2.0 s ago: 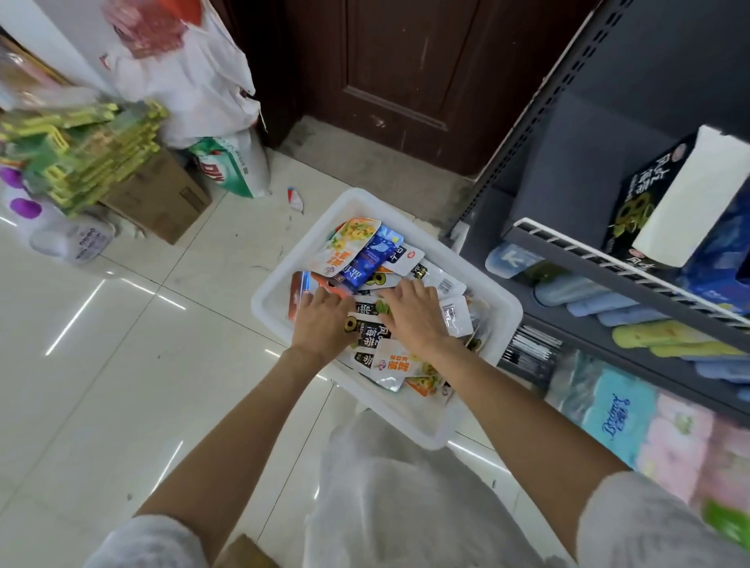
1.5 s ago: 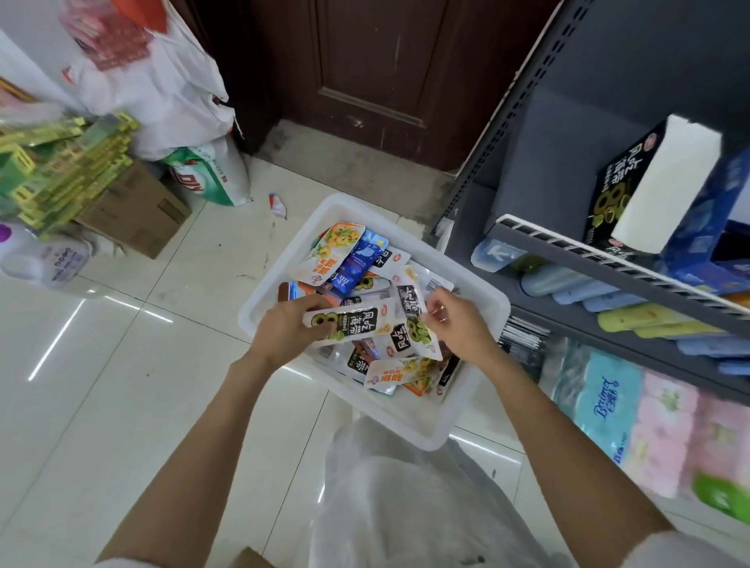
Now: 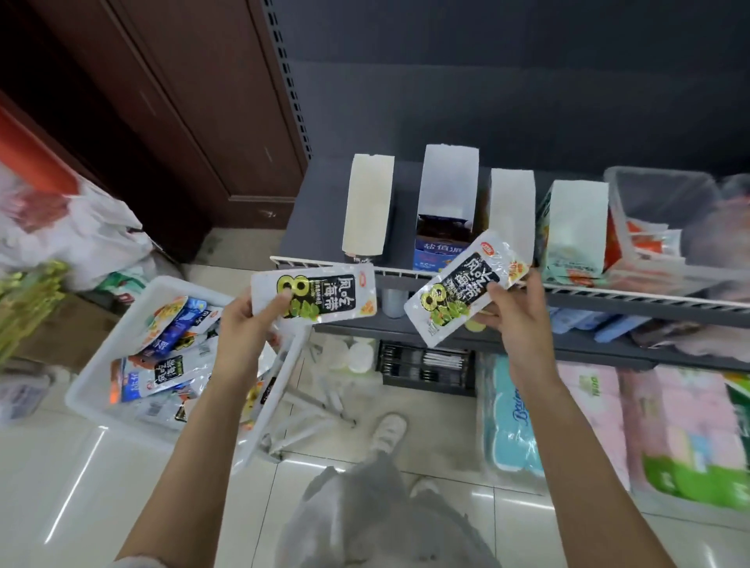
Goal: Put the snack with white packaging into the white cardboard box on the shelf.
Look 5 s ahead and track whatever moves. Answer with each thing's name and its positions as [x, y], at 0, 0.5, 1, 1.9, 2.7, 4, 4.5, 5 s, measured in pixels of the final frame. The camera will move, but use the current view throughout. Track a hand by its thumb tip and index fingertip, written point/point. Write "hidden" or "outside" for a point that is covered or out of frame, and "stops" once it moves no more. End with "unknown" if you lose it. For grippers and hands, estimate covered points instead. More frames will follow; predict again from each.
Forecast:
white seaweed snack packet: [465, 288] [371, 198] [361, 245] [361, 253] [361, 253] hidden hidden hidden
white seaweed snack packet: [314, 294] [274, 233] [285, 199] [366, 226] [362, 239] stops
white seaweed snack packet: hidden hidden hidden hidden hidden [224, 377] [230, 338] [237, 328]
white seaweed snack packet: hidden hidden hidden hidden hidden [183, 364] [162, 340] [163, 321]
left hand: [290, 293]/[289, 295] [245, 221]/[250, 222] [273, 222]/[258, 207] [354, 217]/[365, 207] [326, 205]/[348, 218] [171, 387]/[178, 346] [144, 344]/[153, 337] [152, 347]/[151, 308]
right hand: [492, 284]/[499, 265] [387, 192]/[390, 186] [375, 237]/[374, 237] [374, 244]/[375, 245] [378, 248]/[386, 225] [245, 381]/[219, 350] [233, 335]/[234, 333] [244, 326]/[256, 307]

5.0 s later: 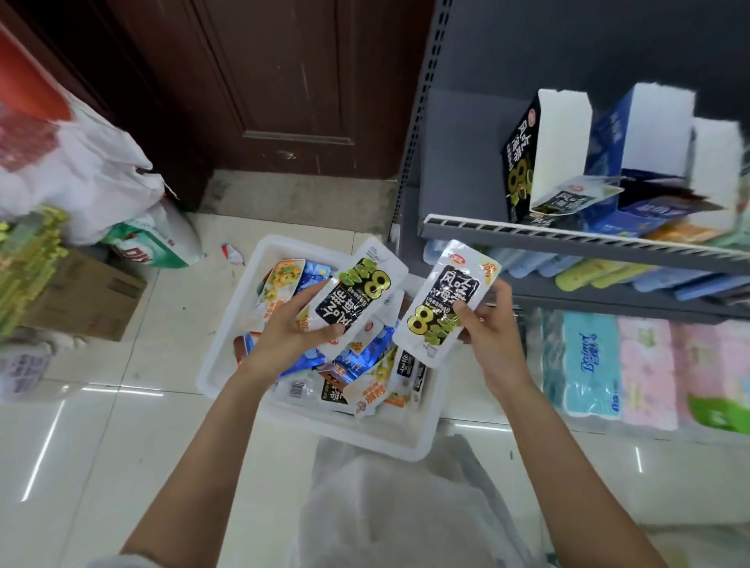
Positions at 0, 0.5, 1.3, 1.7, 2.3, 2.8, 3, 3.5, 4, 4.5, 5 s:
white seaweed snack packet: [446, 303] [664, 203] [596, 147] [578, 175] [580, 193] hidden hidden hidden hidden hidden hidden
white seaweed snack packet: [354, 296] [519, 206] [627, 51] [639, 70] [582, 181] hidden hidden hidden hidden hidden hidden
white seaweed snack packet: hidden hidden hidden hidden hidden hidden hidden [330, 287] [350, 308] [331, 286] [324, 330]
left hand: [345, 327]/[338, 281] [511, 177]/[514, 168] [624, 16]/outside [633, 44]/[637, 40] [567, 161]/[575, 174] [529, 168]/[534, 176] [405, 291]/[396, 291] [313, 319]/[300, 286] [337, 347]/[342, 325] [321, 280]/[326, 279] [310, 300]/[307, 298]
right hand: [456, 301]/[470, 279] [701, 184]/[711, 171] [617, 130]/[614, 134] [602, 160]/[583, 159] [608, 174]/[598, 173] [640, 172]/[615, 168] [470, 289]/[452, 282] [350, 334]/[354, 292] [368, 329]/[376, 308] [412, 328]/[409, 314] [396, 345]/[409, 307]

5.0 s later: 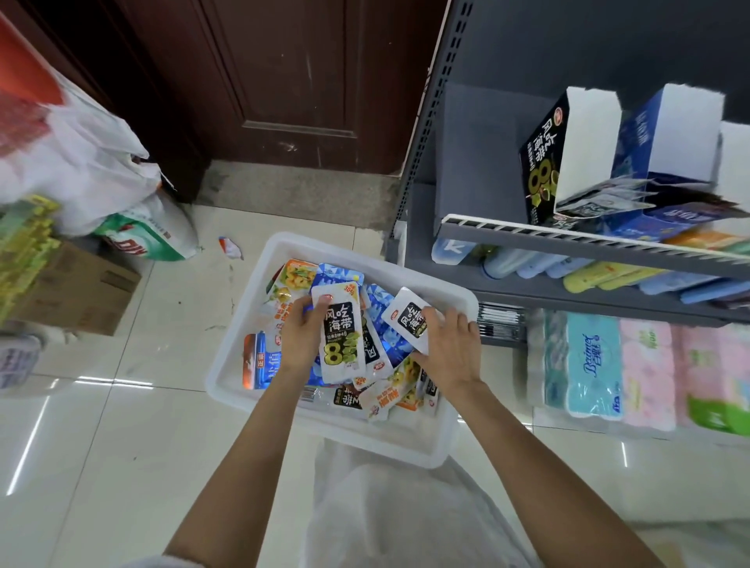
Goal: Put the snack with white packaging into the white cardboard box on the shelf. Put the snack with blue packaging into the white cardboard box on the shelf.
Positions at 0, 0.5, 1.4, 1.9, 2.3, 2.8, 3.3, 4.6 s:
white seaweed snack packet: [340, 331] [343, 327] [733, 94] [634, 127] [625, 152] [611, 192] [611, 194] hidden
white seaweed snack packet: [410, 321] [447, 344] [743, 311] outside outside [656, 117] [609, 176] hidden
left hand: [325, 299]/[321, 298] [336, 320]/[323, 291] [694, 101]/[699, 85] [609, 133]/[600, 126] [602, 154]/[597, 141] [587, 183]/[586, 185] [583, 185]/[592, 181] [294, 344]/[282, 326]
right hand: [412, 347]/[426, 309] [458, 347]/[457, 321] outside outside outside [689, 98]/[698, 95] [635, 168]/[616, 166] [391, 349]/[385, 322]

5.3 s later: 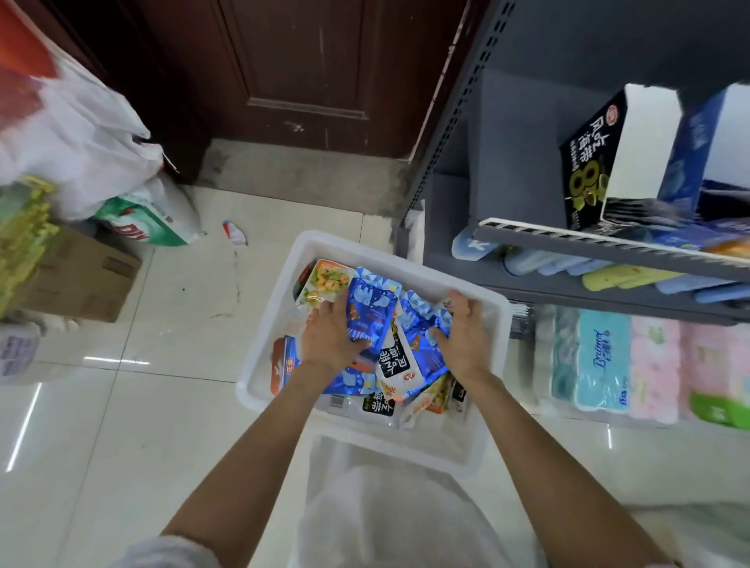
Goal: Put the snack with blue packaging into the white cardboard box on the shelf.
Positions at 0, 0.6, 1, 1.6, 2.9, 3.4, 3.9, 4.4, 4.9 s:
blue snack pouch: [370, 307] [349, 309] [344, 301] [419, 317] outside outside outside outside hidden
blue snack pouch: [427, 331] [458, 334] [425, 342] [521, 338] outside outside outside [728, 171] [749, 188]
left hand: [368, 340]/[342, 285] [341, 335]/[312, 296] [315, 319]/[313, 308] [383, 284]/[384, 287] outside outside [737, 191]/[735, 183] [746, 185]/[742, 174] outside
right hand: [435, 328]/[446, 296] [485, 332]/[482, 320] [425, 335]/[437, 328] [538, 339]/[538, 322] outside outside outside outside/[746, 169] outside

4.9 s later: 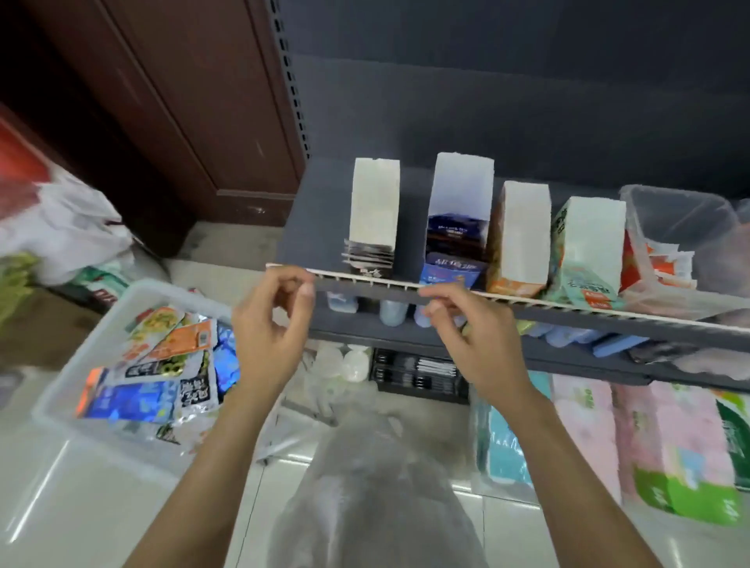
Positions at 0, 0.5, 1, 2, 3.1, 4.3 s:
blue snack pouch: [129, 398] [129, 398] [141, 395] [147, 406] [158, 368] [469, 180]
blue snack pouch: [226, 355] [226, 355] [225, 349] [188, 370] [278, 372] [576, 194]
left hand: [308, 280]/[316, 282] [134, 423]/[127, 401] [139, 404]/[109, 369] [123, 405]/[105, 381] [155, 322]/[162, 339] [464, 169]/[468, 160]
right hand: [436, 299]/[422, 291] [241, 419]/[232, 403] [221, 357]/[231, 325] [197, 375]/[206, 351] [287, 354]/[291, 366] [604, 195]/[612, 184]

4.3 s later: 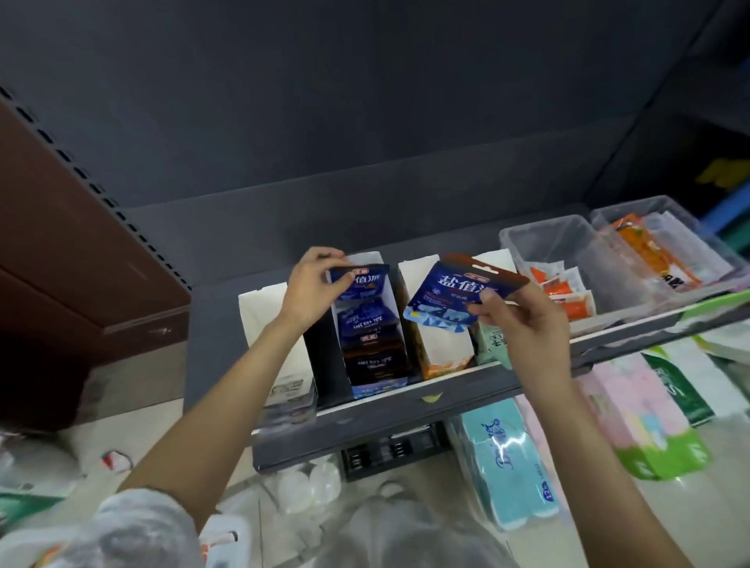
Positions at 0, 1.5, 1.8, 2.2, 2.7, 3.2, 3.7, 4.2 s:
blue snack pouch: [462, 293] [356, 292] stops
left hand: [350, 275]/[351, 264] [238, 374]/[245, 381] outside outside outside outside outside outside
right hand: [486, 288]/[488, 280] [388, 366]/[376, 351] outside outside outside/[95, 565] outside/[151, 563] outside outside

